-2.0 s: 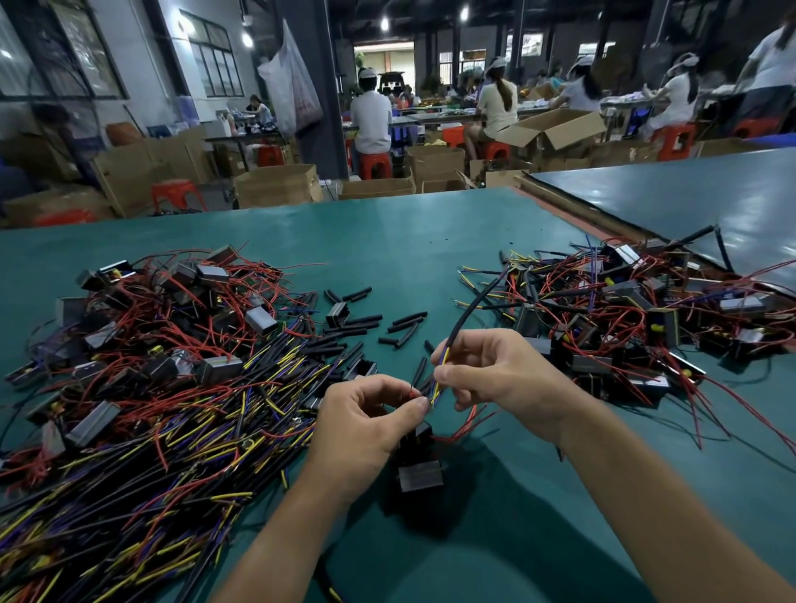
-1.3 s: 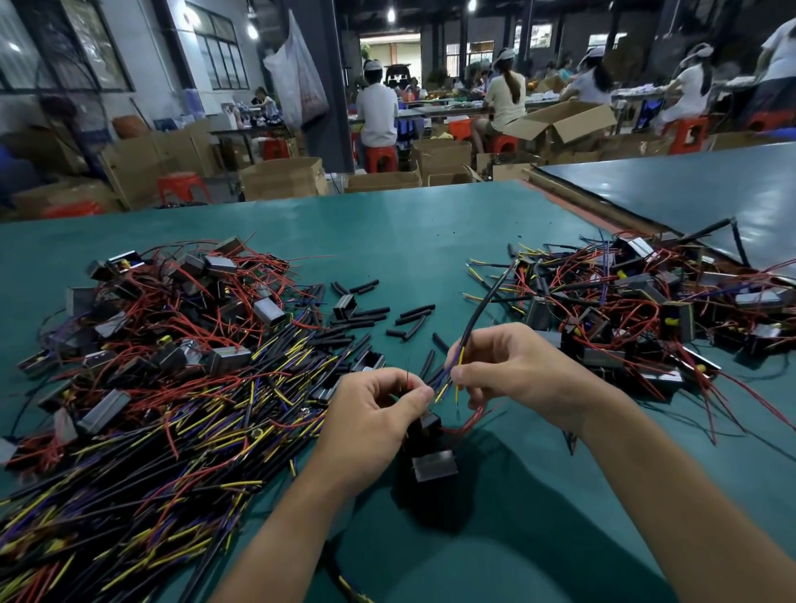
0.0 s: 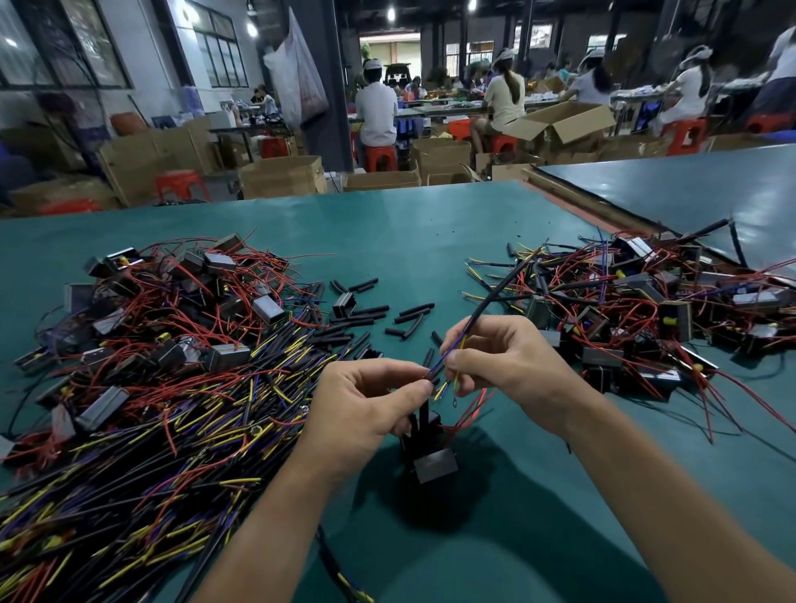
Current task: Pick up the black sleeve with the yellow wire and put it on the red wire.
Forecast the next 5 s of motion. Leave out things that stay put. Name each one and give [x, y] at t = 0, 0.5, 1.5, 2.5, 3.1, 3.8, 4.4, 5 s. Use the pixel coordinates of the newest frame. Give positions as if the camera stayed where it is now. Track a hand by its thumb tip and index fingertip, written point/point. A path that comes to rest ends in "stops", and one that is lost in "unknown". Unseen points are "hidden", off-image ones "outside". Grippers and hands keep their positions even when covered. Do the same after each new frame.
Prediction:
black sleeved cable with yellow and purple wires: [486, 302] [503, 310] [514, 317] [508, 316] [495, 319] [493, 318] [495, 325] [472, 320]
pair of small metal modules with red wires: [432, 451] [431, 452] [434, 460] [434, 461] [439, 465] [441, 491] [431, 489] [426, 496]
left hand: [429, 386]/[430, 379] [430, 382]/[435, 380] [428, 375]/[437, 383] [429, 379]/[433, 388] [433, 382]/[438, 391] [447, 401]/[448, 411] [441, 401]/[442, 407] [449, 411]/[434, 420]
right hand: [444, 359]/[443, 356] [434, 364]/[445, 360] [443, 367]/[430, 370] [439, 372]/[430, 370] [446, 374]/[441, 368] [460, 381]/[447, 383] [461, 381]/[458, 387] [459, 388]/[444, 389]

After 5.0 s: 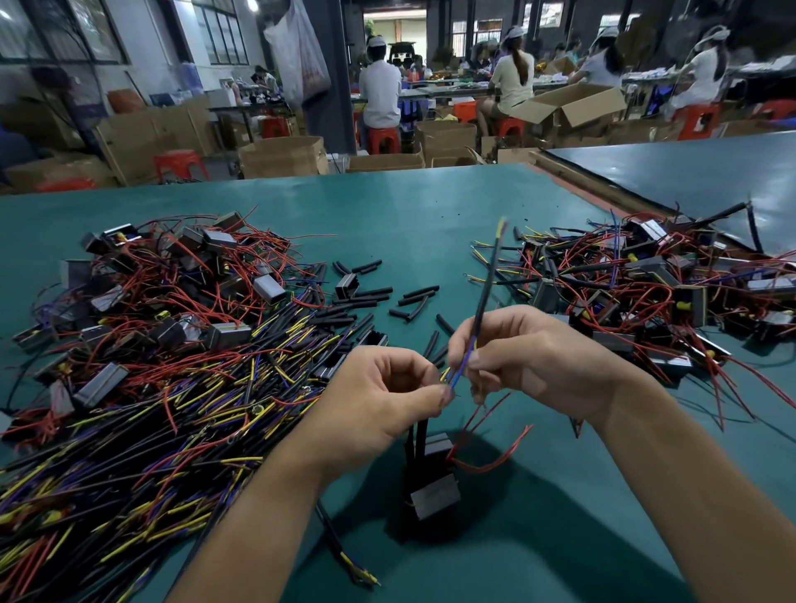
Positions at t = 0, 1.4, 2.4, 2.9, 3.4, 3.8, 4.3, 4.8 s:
black sleeved cable with yellow and purple wires: [483, 298] [506, 300] [505, 297] [505, 299] [494, 292] [492, 293] stops
left hand: [456, 392]/[441, 401] [438, 369]/[431, 380] [444, 373]/[446, 373] [448, 382]/[450, 359] [448, 376]/[451, 362] [448, 374]/[447, 360] [439, 368]/[449, 360] [436, 369]/[451, 364]
right hand: [467, 369]/[452, 369] [459, 355]/[453, 358] [458, 351]/[446, 352] [461, 350]/[448, 354] [449, 344]/[441, 343] [449, 350]/[436, 349] stops

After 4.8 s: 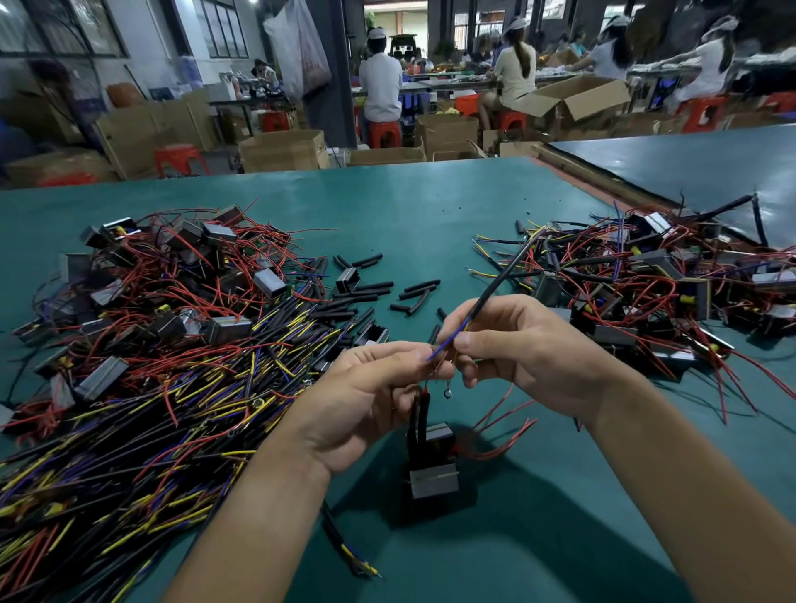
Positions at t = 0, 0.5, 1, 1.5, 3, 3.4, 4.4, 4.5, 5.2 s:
black sleeved cable with yellow and purple wires: [490, 290] [485, 290] [492, 293] [497, 289] [511, 279] [517, 273] [513, 283] [510, 284] [494, 286]
pair of small metal modules with red wires: [433, 463] [432, 466] [430, 467] [425, 461] [411, 412] [404, 416] [391, 447] [390, 449] [398, 444]
left hand: [437, 362]/[452, 358] [446, 363]/[438, 350] [432, 348]/[439, 368] [416, 410]/[417, 400] [428, 359]/[423, 343] [429, 359]/[430, 353] [419, 366]/[428, 376] [420, 368]/[429, 377] [435, 371]/[435, 379]
right hand: [447, 346]/[441, 344] [444, 354]/[444, 346] [448, 336]/[446, 349] [442, 344]/[446, 352] [449, 330]/[453, 332] [442, 349]/[447, 343] [426, 359]/[429, 362] [424, 360]/[429, 363] [433, 350]/[442, 355]

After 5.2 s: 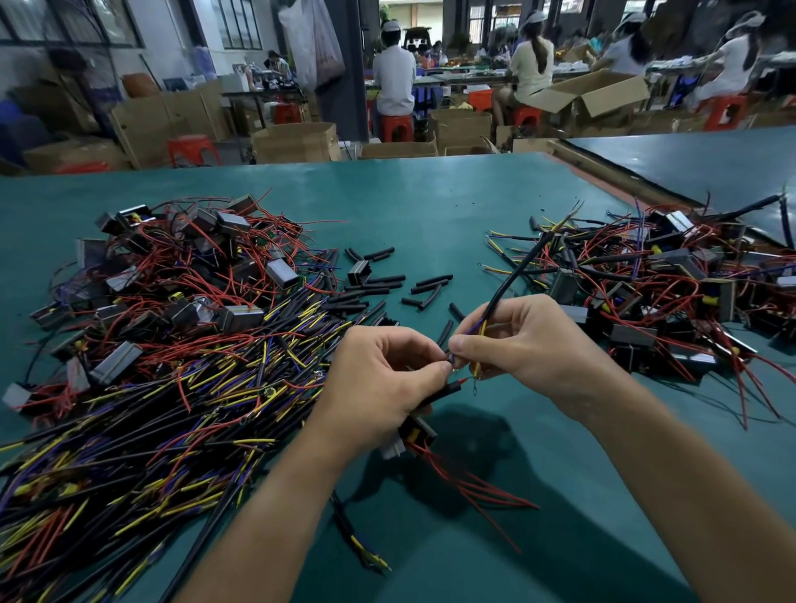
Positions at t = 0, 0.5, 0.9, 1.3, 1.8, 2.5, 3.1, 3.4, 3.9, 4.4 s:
black sleeved cable with yellow and purple wires: [510, 280] [511, 267] [498, 277] [527, 278] [521, 280] [523, 282] [532, 281] [579, 290] [543, 276] [549, 287]
pair of small metal modules with red wires: [408, 436] [404, 434] [407, 438] [403, 452] [410, 456] [408, 447] [410, 469] [405, 477] [408, 448] [405, 444]
left hand: [447, 364]/[447, 372] [437, 360]/[438, 367] [445, 364]/[446, 376] [456, 384]/[451, 379] [448, 377]/[446, 379] [440, 365]/[440, 363] [440, 389]/[439, 385] [437, 385]/[444, 390] [444, 374]/[446, 377] [442, 369]/[449, 376]
right hand: [446, 343]/[455, 349] [447, 336]/[453, 342] [445, 337]/[452, 343] [447, 365]/[450, 363] [455, 364]/[454, 357] [453, 354]/[449, 348] [452, 371]/[449, 368] [441, 381]/[442, 374] [441, 358]/[446, 366] [447, 350]/[456, 362]

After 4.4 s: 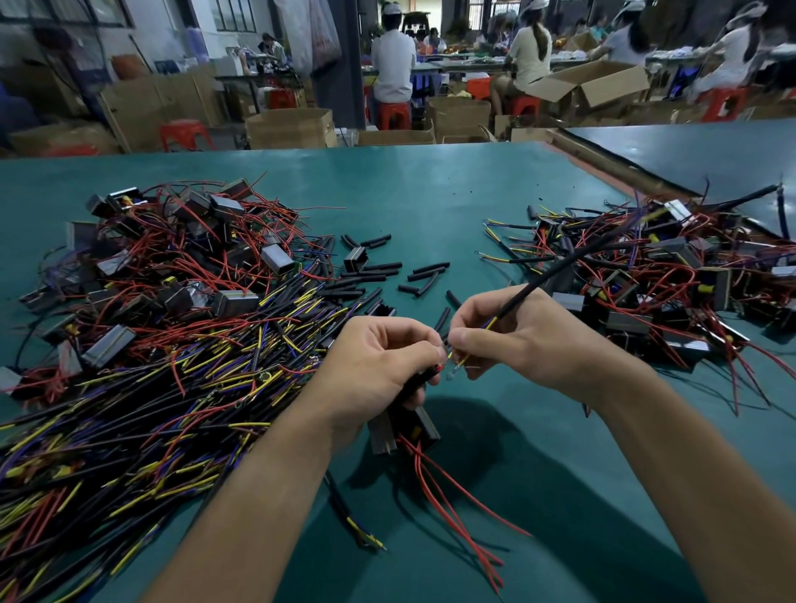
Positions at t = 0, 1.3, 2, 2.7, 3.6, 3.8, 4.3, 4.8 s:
black sleeved cable with yellow and purple wires: [549, 272] [555, 268] [532, 284] [510, 271] [517, 268] stops
left hand: [440, 354]/[447, 360] [439, 352]/[443, 358] [427, 344]/[433, 352] [437, 351]/[449, 360] [430, 342]/[434, 349] [426, 346]/[429, 351] [417, 337]/[421, 324] [436, 353]/[430, 357]
right hand: [446, 335]/[454, 347] [441, 332]/[452, 343] [437, 346]/[444, 360] [446, 344]/[458, 359] [455, 339]/[457, 335] [458, 340]/[458, 332] [456, 322]/[459, 325] [456, 316]/[461, 322]

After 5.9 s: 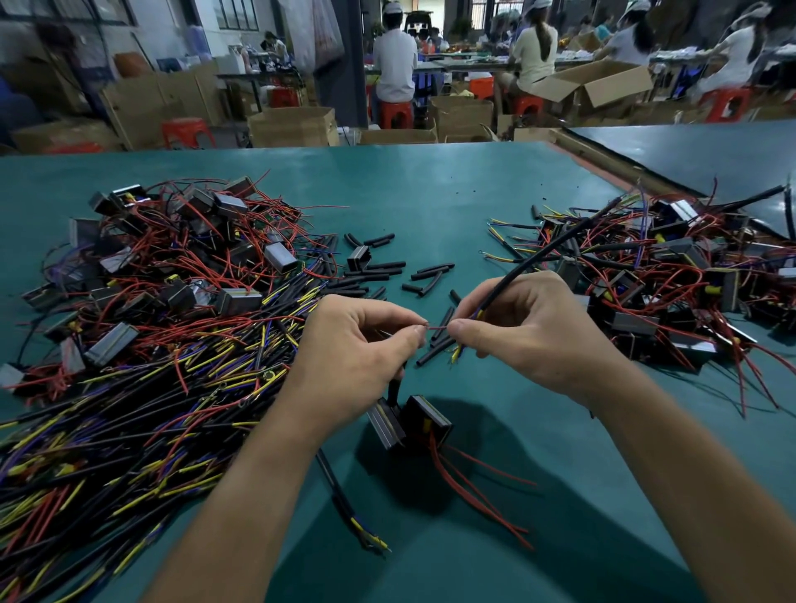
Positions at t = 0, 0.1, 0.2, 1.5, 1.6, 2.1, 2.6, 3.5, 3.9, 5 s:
black sleeved cable with yellow and purple wires: [530, 262] [530, 263] [528, 265] [553, 283] [551, 284] [559, 282] [556, 288] [552, 290] [556, 291] [536, 301]
pair of small metal modules with red wires: [409, 424] [410, 424] [410, 424] [409, 425] [409, 425] [426, 442] stops
left hand: [417, 329]/[428, 332] [416, 329]/[426, 328] [416, 331]/[424, 327] [441, 359]/[444, 349] [437, 358]/[447, 350] [444, 357]/[442, 379] [440, 357]/[439, 377] [459, 369]/[451, 378] [446, 367]/[444, 381] [457, 371]/[450, 381]
right hand: [446, 324]/[459, 336] [444, 329]/[459, 340] [441, 331]/[458, 344] [440, 332]/[442, 340] [440, 333]/[441, 339] [446, 343]/[446, 347] [456, 343]/[446, 353] [447, 373]/[460, 363] [449, 375]/[460, 373] [453, 369]/[465, 384]

